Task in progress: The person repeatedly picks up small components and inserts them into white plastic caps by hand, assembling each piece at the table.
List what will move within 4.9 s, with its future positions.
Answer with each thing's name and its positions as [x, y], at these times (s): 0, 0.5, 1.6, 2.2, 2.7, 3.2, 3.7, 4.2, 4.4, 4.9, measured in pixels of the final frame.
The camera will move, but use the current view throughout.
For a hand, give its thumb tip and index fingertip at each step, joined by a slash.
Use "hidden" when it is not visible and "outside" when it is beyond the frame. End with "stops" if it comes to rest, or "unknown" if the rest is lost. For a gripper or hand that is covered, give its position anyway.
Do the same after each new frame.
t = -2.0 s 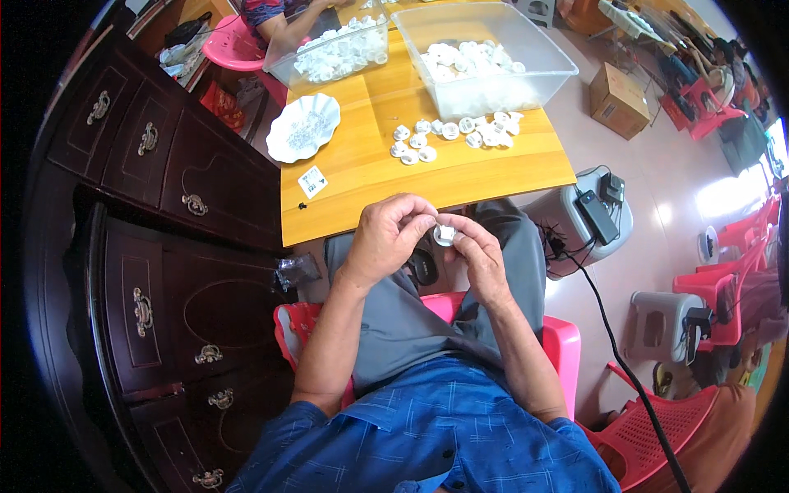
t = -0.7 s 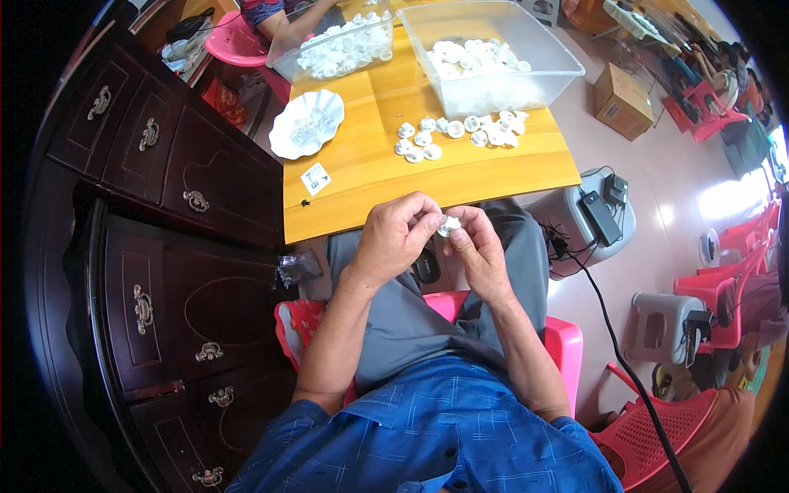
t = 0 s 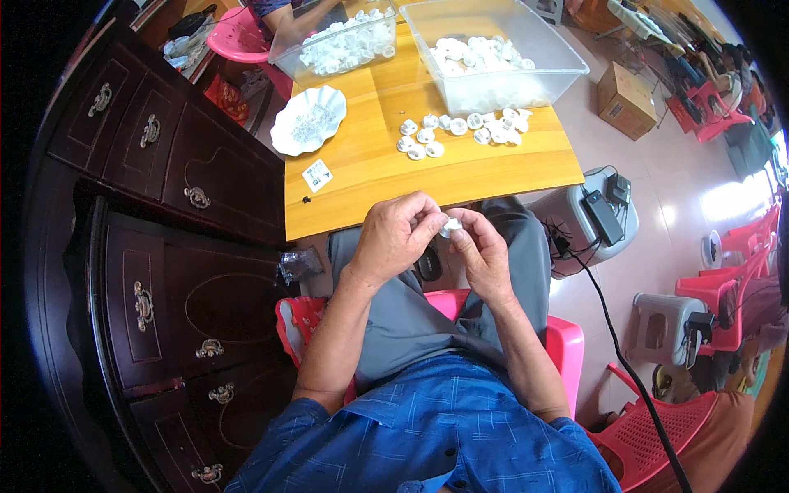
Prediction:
white plastic cap: [450, 227] [451, 227] [446, 229] [447, 229] [447, 229] [441, 225] [429, 164] stops
white plastic cap: [459, 126] [459, 126] [459, 126] [459, 126] [459, 126] [459, 126] [459, 126] [474, 146] [480, 154] [473, 203]
left hand: [441, 218]/[432, 220] [441, 217]/[435, 218] [438, 216]/[432, 216] [441, 219]/[436, 219] [439, 217]/[440, 218] [433, 217]/[433, 218] [424, 163]/[421, 161] [393, 125]/[394, 113] [400, 116]/[404, 104] [384, 130]/[390, 126]
right hand: [452, 232]/[448, 217] [454, 232]/[451, 215] [450, 229]/[446, 215] [452, 229]/[446, 216] [445, 239]/[444, 216] [440, 233]/[439, 212] [466, 155]/[469, 133] [457, 142]/[465, 137] [477, 155]/[480, 159] [487, 193]/[474, 194]

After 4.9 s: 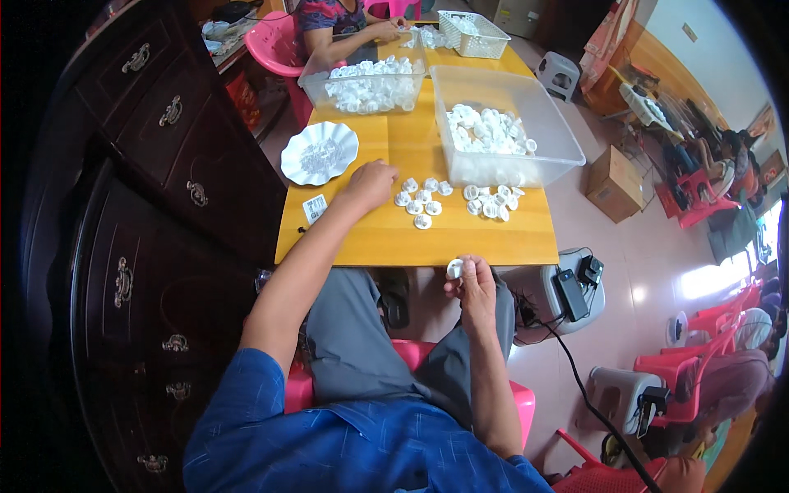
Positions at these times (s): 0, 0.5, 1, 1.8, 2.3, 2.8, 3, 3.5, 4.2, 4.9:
white plastic cap: [455, 269] [439, 276] [435, 288] stops
left hand: [386, 180]/[393, 177] [424, 256]/[428, 254] [439, 271]/[442, 270] [433, 283]/[437, 280] [433, 281]/[436, 279] [432, 283]/[433, 281] [430, 282]/[431, 280] stops
right hand: [469, 260]/[456, 259] [447, 278]/[445, 261] [433, 285]/[436, 264] [419, 289]/[436, 283] [417, 290]/[438, 285] stops

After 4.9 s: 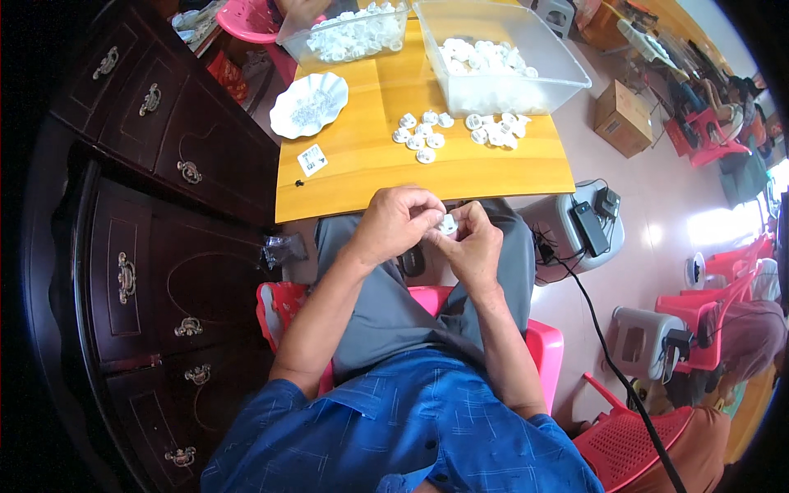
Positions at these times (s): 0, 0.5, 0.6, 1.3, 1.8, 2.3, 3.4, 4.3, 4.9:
white plastic cap: [448, 224] [432, 205] [410, 182] [399, 149] stops
white plastic cap: [480, 136] [480, 136] [480, 136] [452, 132] [474, 154] [483, 159] [473, 206] [464, 209] [443, 226]
bunch of small metal components: hidden hidden hidden hidden hidden [308, 113] [452, 139] stops
left hand: [436, 213]/[438, 211] [418, 197]/[420, 197] [403, 180]/[403, 179] [316, 120]/[303, 112] [309, 117]/[311, 116] [308, 111]/[307, 108] [458, 138]/[456, 134] [439, 139]/[445, 127] [433, 190]/[434, 182]
right hand: [426, 231]/[453, 224] [425, 226]/[446, 201] [440, 206]/[453, 175] [451, 135]/[458, 128] [461, 162]/[476, 157] [476, 165]/[486, 152] [466, 208]/[466, 203] [456, 210]/[456, 206] [441, 221]/[433, 215]

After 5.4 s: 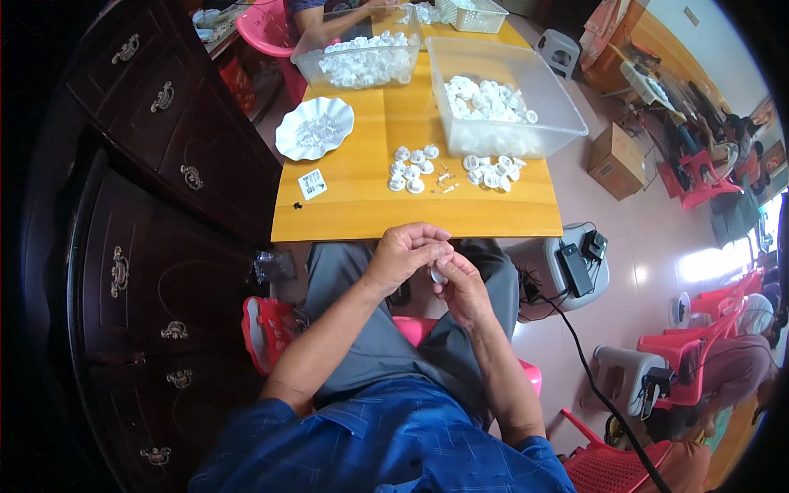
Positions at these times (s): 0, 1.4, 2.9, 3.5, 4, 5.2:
white plastic cap: [438, 271] [439, 261] [392, 211] hidden hidden [397, 187]
white plastic cap: [504, 184] [504, 184] [504, 184] [504, 181] [484, 232] [450, 248]
left hand: [442, 248]/[446, 240] [433, 253]/[437, 251] [389, 210]/[390, 208] [427, 202]/[429, 191] [428, 190]/[423, 188] [438, 241]/[441, 241]
right hand: [442, 257]/[434, 261] [425, 270]/[430, 249] [465, 210]/[478, 189] [502, 193]/[503, 179] [487, 235]/[487, 220] [445, 259]/[449, 237]

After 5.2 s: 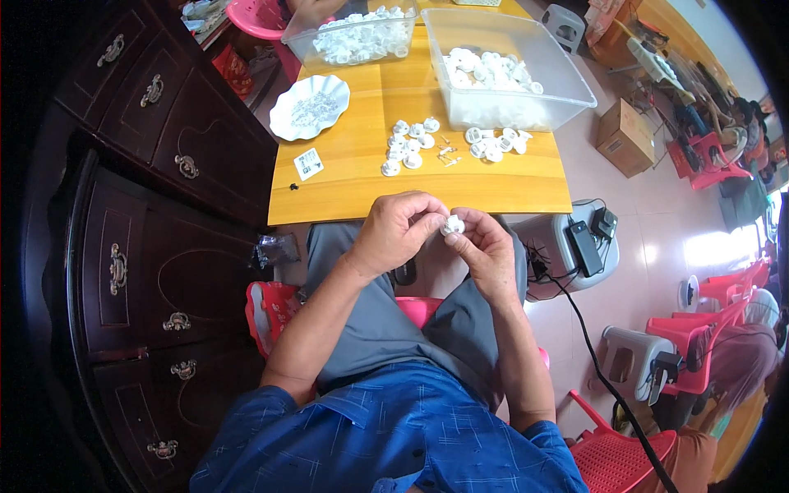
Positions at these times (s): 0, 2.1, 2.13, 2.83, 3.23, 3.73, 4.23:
white plastic cap: [452, 226] hidden hidden [383, 151] stops
white plastic cap: [494, 154] [490, 154] [491, 153] [498, 200] [470, 223] [464, 227] [463, 227]
left hand: [440, 218]/[442, 218] [404, 158]/[400, 148] [410, 161]/[408, 151] [448, 166]/[454, 152] [433, 194]/[434, 189] [458, 220]/[462, 215] [455, 220]/[457, 217]
right hand: [448, 237]/[452, 213] [487, 161]/[489, 144] [487, 161]/[489, 145] [506, 209]/[500, 191] [474, 229]/[469, 209] [466, 231]/[462, 214] [463, 233]/[463, 217]

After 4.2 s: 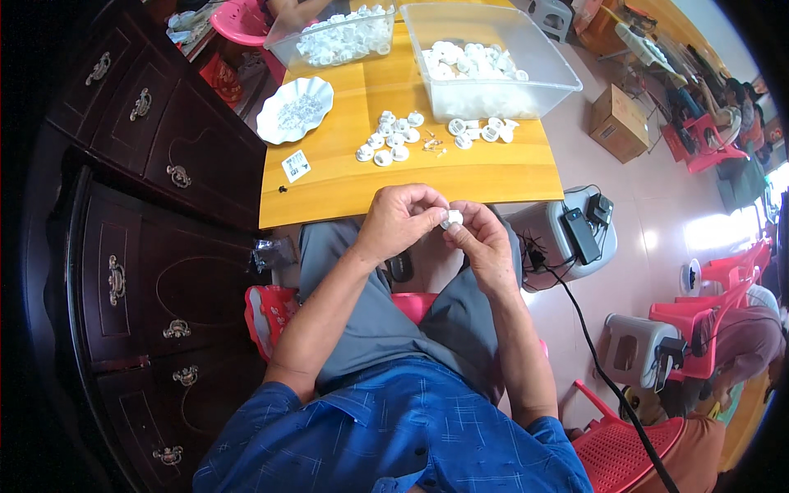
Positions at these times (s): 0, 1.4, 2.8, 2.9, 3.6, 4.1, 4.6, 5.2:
white plastic cap: [451, 219] [450, 221] [356, 151] stops
white plastic cap: [464, 141] [464, 141] [469, 160] [470, 167] [464, 209] [450, 217] stops
left hand: [442, 213]/[445, 210] [433, 210]/[437, 207] [445, 158]/[448, 147] [443, 157]/[449, 148] [414, 152]/[419, 148] [436, 210]/[441, 205] stops
right hand: [452, 225]/[451, 209] [446, 230]/[448, 213] [466, 162]/[470, 155] [470, 169]/[477, 162] [458, 217]/[464, 198] [446, 227]/[447, 202] stops

